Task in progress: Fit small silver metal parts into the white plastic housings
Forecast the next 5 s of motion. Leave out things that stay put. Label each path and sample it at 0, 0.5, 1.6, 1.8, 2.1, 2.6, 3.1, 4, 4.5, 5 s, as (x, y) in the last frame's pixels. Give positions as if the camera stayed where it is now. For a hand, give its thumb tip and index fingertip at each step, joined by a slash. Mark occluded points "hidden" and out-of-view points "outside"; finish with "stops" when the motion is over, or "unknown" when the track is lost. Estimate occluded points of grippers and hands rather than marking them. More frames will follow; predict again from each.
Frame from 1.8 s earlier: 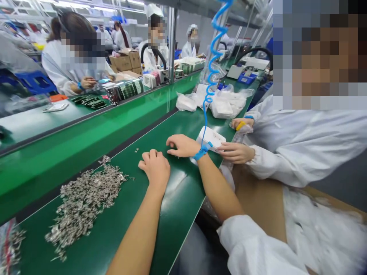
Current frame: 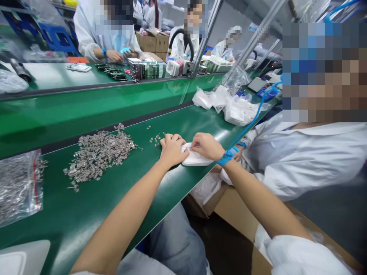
white plastic housing: (195, 156) (196, 154) (197, 154) (197, 158) (196, 155) (194, 155) (194, 155) (120, 226) (68, 256) outside
left hand: (187, 150)/(185, 146) (186, 150)/(185, 147) (187, 149)/(183, 148) (186, 147)/(182, 147) (188, 146)/(183, 148) (189, 146)/(183, 149) (188, 148)/(183, 149) (98, 245)/(89, 254) unknown
right hand: (192, 148)/(193, 149) (189, 147)/(191, 147) (188, 149)/(187, 144) (188, 148)/(187, 144) (194, 149)/(195, 149) (193, 149)/(194, 150) (193, 149)/(192, 153) (166, 135)/(165, 132) (168, 131)/(165, 131) (164, 120)/(166, 123)

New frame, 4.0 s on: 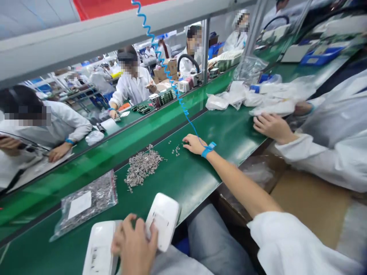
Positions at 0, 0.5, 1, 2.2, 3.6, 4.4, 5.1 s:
white plastic housing: (162, 220) (135, 229) (93, 243) stops
white plastic housing: hidden (269, 104) (269, 104) (269, 104) (210, 158) (201, 168) (199, 167)
right hand: (185, 146)/(184, 143) (185, 142)/(183, 142) (177, 135)/(180, 137) (168, 145)/(168, 144) (220, 151)/(219, 153) (194, 160)/(196, 162) (202, 163)/(198, 164)

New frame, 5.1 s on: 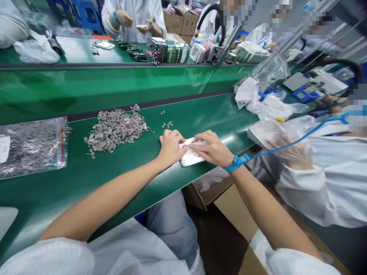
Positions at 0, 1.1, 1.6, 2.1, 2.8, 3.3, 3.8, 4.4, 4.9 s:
white plastic housing: (192, 152) (139, 211) outside hidden hidden hidden hidden hidden hidden
small silver metal part: hidden hidden hidden hidden (153, 122) (153, 124) (158, 126) (165, 126) (155, 126)
left hand: (184, 146)/(184, 145) (117, 199)/(117, 198) unknown
right hand: (194, 149)/(189, 148) (174, 130)/(169, 131) (160, 113)/(160, 115) (177, 103)/(174, 104) (156, 120)/(156, 120) (154, 124)/(154, 124) (160, 125)/(159, 128) (160, 120)/(164, 125) (158, 126)/(156, 127)

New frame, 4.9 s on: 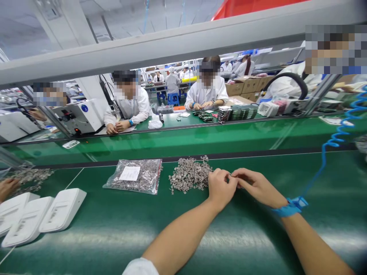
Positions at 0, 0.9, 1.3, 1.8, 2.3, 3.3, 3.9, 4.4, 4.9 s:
small silver metal part: (231, 176) (235, 177) (235, 176) (238, 177) (237, 174) (242, 177) (234, 178) (233, 178) (239, 177)
left hand: (228, 177)/(229, 183) (236, 180)/(231, 187) (236, 179)/(239, 184) (237, 179)/(238, 186) (234, 175)/(236, 176) (242, 181)/(241, 182) (233, 180)/(232, 181) (238, 183)/(235, 181) (240, 181)/(238, 181)
right hand: (235, 177)/(232, 177) (237, 175)/(237, 178) (239, 176)/(233, 175) (239, 174)/(240, 177) (240, 174)/(240, 174) (241, 171)/(243, 176) (235, 178)/(237, 186) (238, 181)/(235, 180) (239, 174)/(239, 176)

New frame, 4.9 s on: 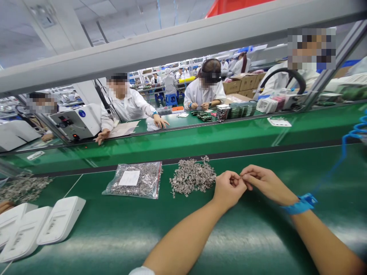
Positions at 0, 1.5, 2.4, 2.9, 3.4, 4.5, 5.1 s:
white plastic housing: hidden hidden hidden (323, 218) (244, 210) (239, 222) (237, 221)
left hand: (242, 182)/(240, 182) (239, 181)/(238, 181) (243, 183)/(246, 181) (251, 192)/(251, 192) (257, 199)/(256, 194) (244, 193)/(243, 196) (248, 198)/(242, 197)
right hand: (240, 175)/(240, 177) (242, 180)/(240, 180) (248, 166)/(244, 167) (324, 199)/(331, 204) (290, 201)/(293, 203) (253, 198)/(252, 198) (256, 204)/(257, 209)

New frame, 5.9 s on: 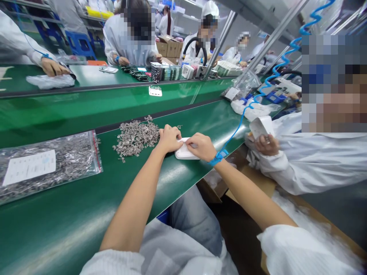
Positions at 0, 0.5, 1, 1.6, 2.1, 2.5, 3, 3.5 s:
white plastic housing: (188, 150) (187, 149) (195, 160) (169, 199) (171, 193) (165, 192) (154, 195) (156, 196)
left hand: (182, 142)/(180, 142) (182, 143)/(179, 142) (183, 152)/(178, 150) (150, 181)/(147, 183) (151, 180)/(148, 181) (152, 180)/(149, 183) stops
right hand: (189, 144)/(186, 147) (188, 145)/(186, 149) (192, 145)/(194, 144) (166, 178)/(170, 176) (168, 177)/(172, 176) (164, 180)/(164, 186) (160, 186)/(161, 195) (161, 182)/(159, 187)

